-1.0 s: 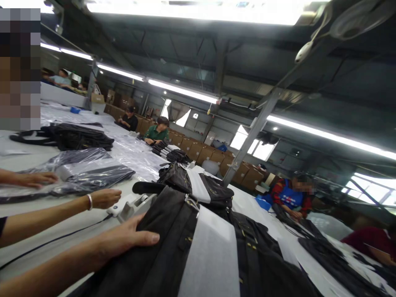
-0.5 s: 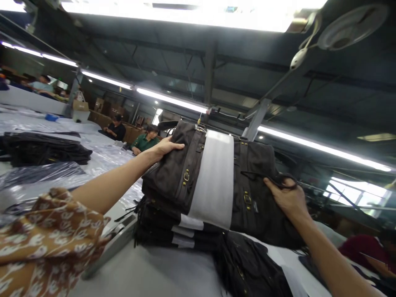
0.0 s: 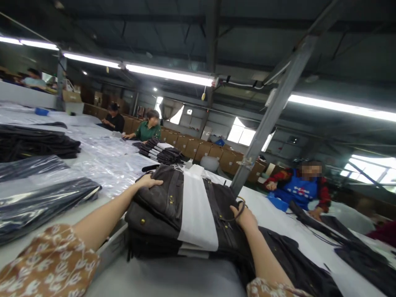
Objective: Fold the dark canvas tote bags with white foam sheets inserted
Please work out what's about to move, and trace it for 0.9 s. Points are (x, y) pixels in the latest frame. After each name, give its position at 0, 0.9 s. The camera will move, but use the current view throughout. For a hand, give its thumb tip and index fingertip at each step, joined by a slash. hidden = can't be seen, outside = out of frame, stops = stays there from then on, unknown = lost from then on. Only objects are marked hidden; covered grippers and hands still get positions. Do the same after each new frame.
left hand: (166, 169)/(165, 168) (164, 236)/(170, 208)
right hand: (233, 203)/(238, 205) (266, 225)/(272, 213)

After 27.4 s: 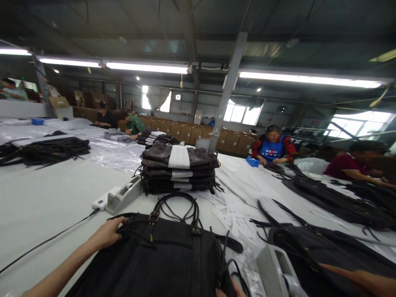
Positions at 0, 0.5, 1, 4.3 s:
dark canvas tote bag with loop handles: (160, 260) (177, 250) (178, 251) (179, 253)
left hand: (118, 233)/(128, 222) (179, 203)/(176, 201) (183, 206)/(181, 209) (181, 198)/(178, 202)

